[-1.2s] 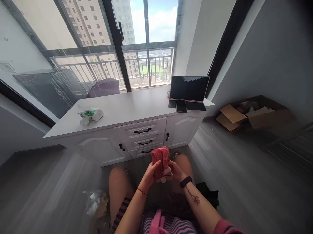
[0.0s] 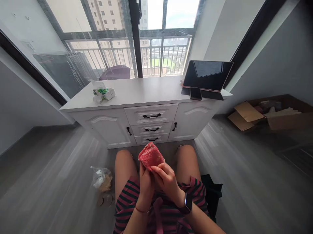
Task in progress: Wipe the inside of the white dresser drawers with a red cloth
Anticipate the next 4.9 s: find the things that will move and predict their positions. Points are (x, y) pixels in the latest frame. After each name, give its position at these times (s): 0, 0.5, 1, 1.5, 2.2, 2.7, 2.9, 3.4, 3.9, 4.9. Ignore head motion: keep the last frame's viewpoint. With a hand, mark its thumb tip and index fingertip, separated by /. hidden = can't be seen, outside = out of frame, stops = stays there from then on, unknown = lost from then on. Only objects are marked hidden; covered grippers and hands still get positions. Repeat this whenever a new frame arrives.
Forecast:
red cloth: (151, 157) (147, 162) (154, 165) (164, 138) (174, 131) (174, 132) (174, 132) (178, 131) (167, 134) (150, 144)
white drawer with black handle: (152, 129) (152, 129) (152, 129) (152, 129) (152, 129) (152, 128) (152, 129) (153, 137) (153, 143) hidden
left hand: (150, 162)/(148, 156) (144, 159)/(142, 155) (149, 156)/(144, 154) (148, 138)/(143, 135) (147, 125)/(141, 119) (151, 129)/(151, 128) (152, 130)/(151, 130) (154, 145)/(155, 143) (156, 153)/(155, 151) unknown
right hand: (155, 172)/(151, 167) (154, 172)/(152, 163) (155, 166)/(154, 160) (165, 136)/(164, 135) (176, 129)/(177, 129) (176, 129)/(178, 129) (176, 129)/(178, 129) (181, 130)/(181, 129) (168, 132)/(167, 130) unknown

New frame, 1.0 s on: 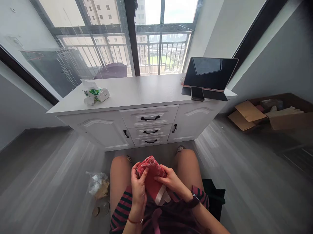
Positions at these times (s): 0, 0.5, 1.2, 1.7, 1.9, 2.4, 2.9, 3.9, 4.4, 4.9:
red cloth: (153, 177) (164, 143) (174, 135) (174, 135) (174, 135) (178, 134) (167, 137) (149, 148) (141, 152) (139, 135)
white drawer with black handle: (150, 131) (150, 131) (150, 131) (151, 130) (151, 131) (151, 140) (152, 146) hidden hidden (153, 150)
left hand: (147, 167)/(141, 163) (146, 143)/(141, 139) (145, 128)/(138, 121) (150, 132)/(150, 131) (150, 133)/(150, 132) (153, 149)/(153, 146) (155, 158)/(154, 156) unknown
right hand: (154, 178)/(153, 171) (164, 142)/(163, 140) (176, 132)/(177, 132) (176, 132)/(178, 132) (176, 132)/(178, 132) (181, 133)/(181, 132) (168, 135)/(167, 133) unknown

